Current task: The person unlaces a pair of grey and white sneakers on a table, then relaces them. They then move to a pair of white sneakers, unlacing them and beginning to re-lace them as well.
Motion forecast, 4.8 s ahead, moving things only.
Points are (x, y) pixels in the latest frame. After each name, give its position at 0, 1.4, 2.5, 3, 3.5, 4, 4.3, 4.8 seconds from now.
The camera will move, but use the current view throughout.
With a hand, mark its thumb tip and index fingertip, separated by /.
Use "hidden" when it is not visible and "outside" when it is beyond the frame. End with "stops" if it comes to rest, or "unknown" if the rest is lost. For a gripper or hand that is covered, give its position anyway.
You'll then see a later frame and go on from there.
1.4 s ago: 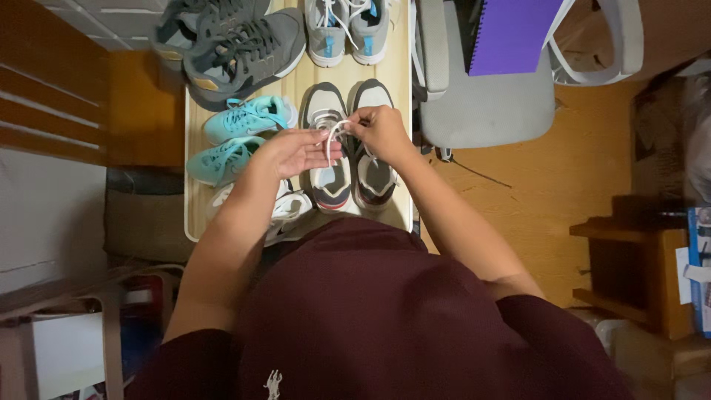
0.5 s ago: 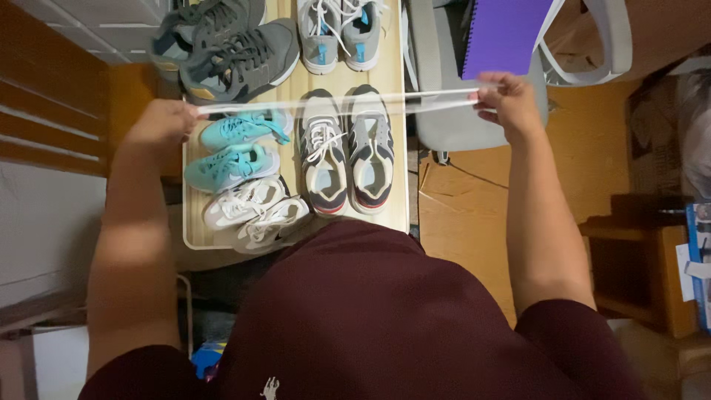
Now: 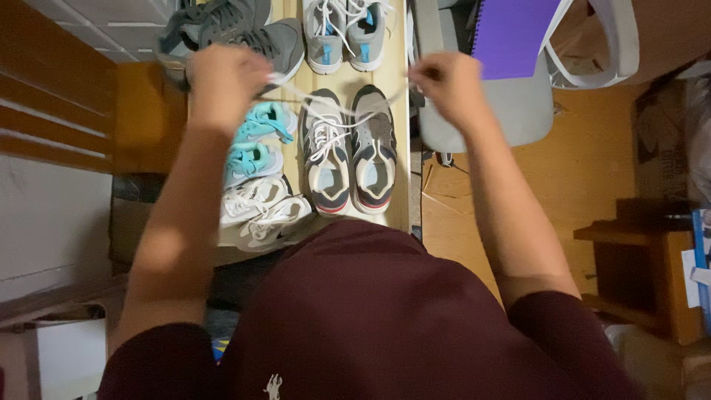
white shoelace: (344, 110) (349, 115) (327, 96) stops
white shoelace: (327, 138) (327, 138) (327, 138) (312, 173) (306, 166) (306, 165) (300, 164) (306, 153)
grey and white sneaker: (327, 152) (327, 152) (332, 168) (318, 172) stops
grey and white sneaker: (373, 150) (373, 150) (377, 170) (363, 169) stops
left hand: (262, 75)/(264, 66) (335, 116)/(331, 113) (321, 138)/(326, 123) (330, 180)/(322, 163) (330, 184)/(327, 165) (268, 151)/(263, 148) (298, 158)/(299, 153) (316, 170)/(317, 156)
right hand: (416, 79)/(412, 71) (370, 115)/(368, 110) (367, 122)/(362, 114) (340, 156)/(339, 149) (338, 151)/(338, 146) (386, 112)/(386, 111) (344, 131)/(346, 117) (329, 171)/(326, 152)

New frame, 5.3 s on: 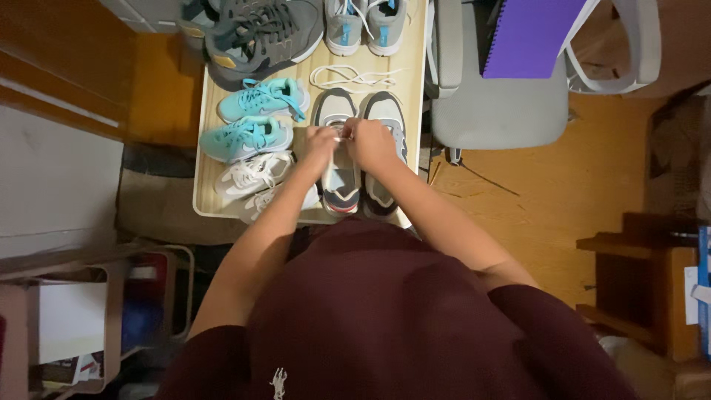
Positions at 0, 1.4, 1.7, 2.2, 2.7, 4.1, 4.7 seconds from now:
white shoelace: (339, 134) (336, 152) (336, 156) (341, 131) (337, 156) (339, 125) (338, 127)
left hand: (335, 138)/(331, 131) (336, 166)/(323, 141) (333, 164)/(325, 152) (329, 163)/(321, 153) (332, 163)/(323, 154) (352, 159)/(340, 160) (350, 158)/(338, 157)
right hand: (349, 141)/(349, 135) (334, 142)/(334, 135) (337, 143)/(333, 138) (357, 108)/(354, 110) (333, 148)/(328, 146) (353, 113)/(352, 122) (356, 107)/(350, 112)

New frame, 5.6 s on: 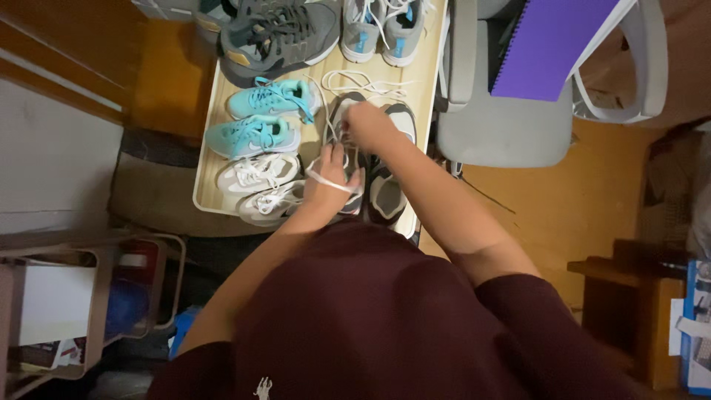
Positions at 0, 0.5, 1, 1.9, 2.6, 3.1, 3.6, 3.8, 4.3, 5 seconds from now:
white shoelace: (338, 139) (335, 137) (349, 127) (349, 120) (346, 131) (343, 128) (350, 123) (349, 121) (322, 136) (343, 131)
left hand: (357, 170)/(338, 144) (337, 175)/(342, 158) (332, 176)/(336, 148) (333, 176)/(339, 144) (346, 164)/(338, 145) (360, 162)/(348, 160) (359, 161)/(348, 160) (360, 159)/(346, 159) (360, 157)/(360, 135) (337, 178)/(334, 180)
right hand: (351, 135)/(348, 129) (344, 132)/(348, 123) (359, 115)/(368, 100) (376, 100)/(376, 93) (365, 133)/(370, 128) (355, 109)/(354, 119) (363, 83)/(363, 76) (366, 90)/(364, 82) (282, 115)/(272, 106) (358, 135)/(364, 127)

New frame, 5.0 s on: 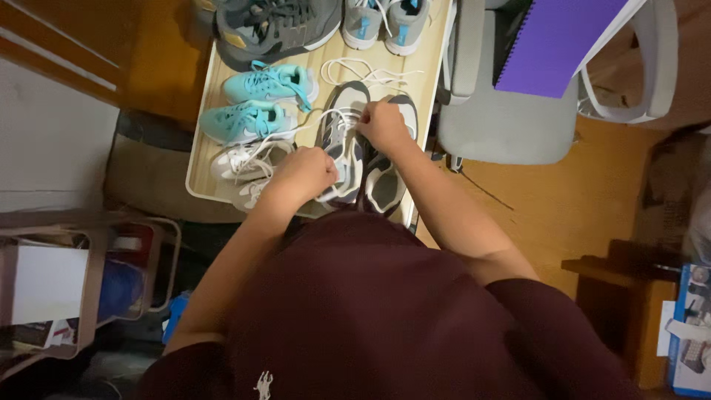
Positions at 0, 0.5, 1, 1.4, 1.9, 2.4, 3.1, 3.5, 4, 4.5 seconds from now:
white shoelace: (343, 126) (343, 140) (351, 124) (350, 152) (346, 155) (358, 98) (350, 119) (351, 118) (353, 115) (355, 115)
left hand: (336, 173)/(333, 174) (341, 161)/(336, 139) (338, 158)/(340, 137) (340, 163)/(342, 143) (338, 161)/(341, 147) (335, 156)/(341, 137) (362, 154)/(352, 146) (359, 154)/(349, 150) stops
right hand: (358, 130)/(365, 122) (345, 133)/(342, 128) (367, 110)/(369, 106) (349, 118)/(347, 112) (345, 131)/(337, 127) (393, 38)/(393, 33) (360, 124)/(368, 120) (363, 116)/(370, 107) (362, 106)/(353, 105) (362, 102)/(357, 86)

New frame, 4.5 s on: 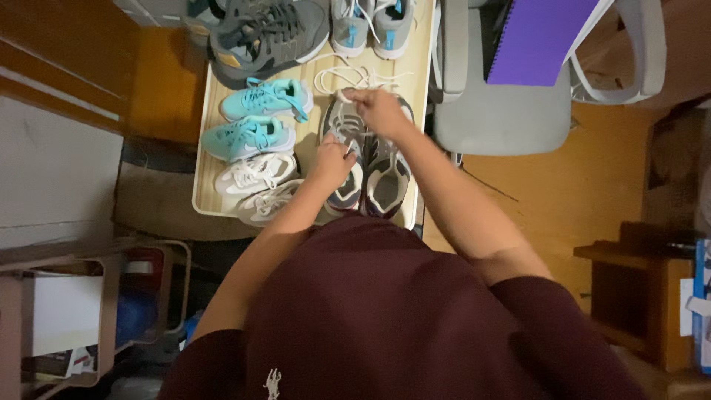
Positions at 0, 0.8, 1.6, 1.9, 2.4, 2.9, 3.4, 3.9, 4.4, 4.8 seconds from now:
white shoelace: (348, 117) (301, 132) (344, 163) (344, 130) (339, 141) (331, 131) (334, 129) (365, 100) (348, 108) (348, 109)
left hand: (354, 156)/(345, 155) (342, 141)/(343, 128) (350, 171)/(336, 143) (337, 172)/(332, 141) (333, 167)/(330, 142) (334, 168)/(332, 146) (334, 166)/(331, 140) (330, 166)/(327, 140) (352, 160)/(344, 142) (355, 165)/(343, 152)
right hand: (353, 103)/(347, 88) (294, 87)/(279, 77) (337, 135)/(333, 128) (353, 112)/(352, 105) (347, 118)/(342, 113) (342, 131)/(332, 120) (346, 122)/(339, 120) (422, 39)/(423, 36) (354, 135)/(358, 127) (346, 128)/(355, 117)

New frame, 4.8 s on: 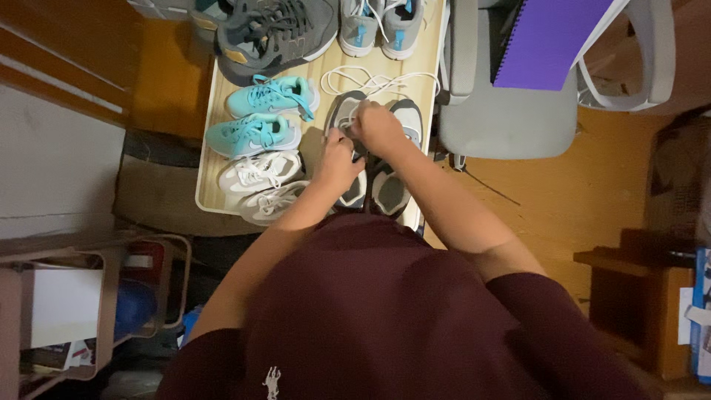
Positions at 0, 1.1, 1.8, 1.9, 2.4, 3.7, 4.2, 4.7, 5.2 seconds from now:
white shoelace: (358, 107) (359, 109) (341, 129) (327, 104) (330, 157) hidden (372, 109) (377, 115) (376, 114)
left hand: (363, 162)/(351, 149) (365, 157)/(356, 149) (368, 121)/(365, 116) (359, 113)/(360, 109) (313, 162)/(319, 150) (373, 127)/(368, 121) (372, 117)/(368, 114) (339, 126)/(349, 122) (336, 96)/(339, 101)
right hand: (355, 125)/(364, 114) (382, 65)/(385, 60) (380, 59)/(378, 55) (398, 65)/(397, 62) (351, 131)/(356, 124) unknown

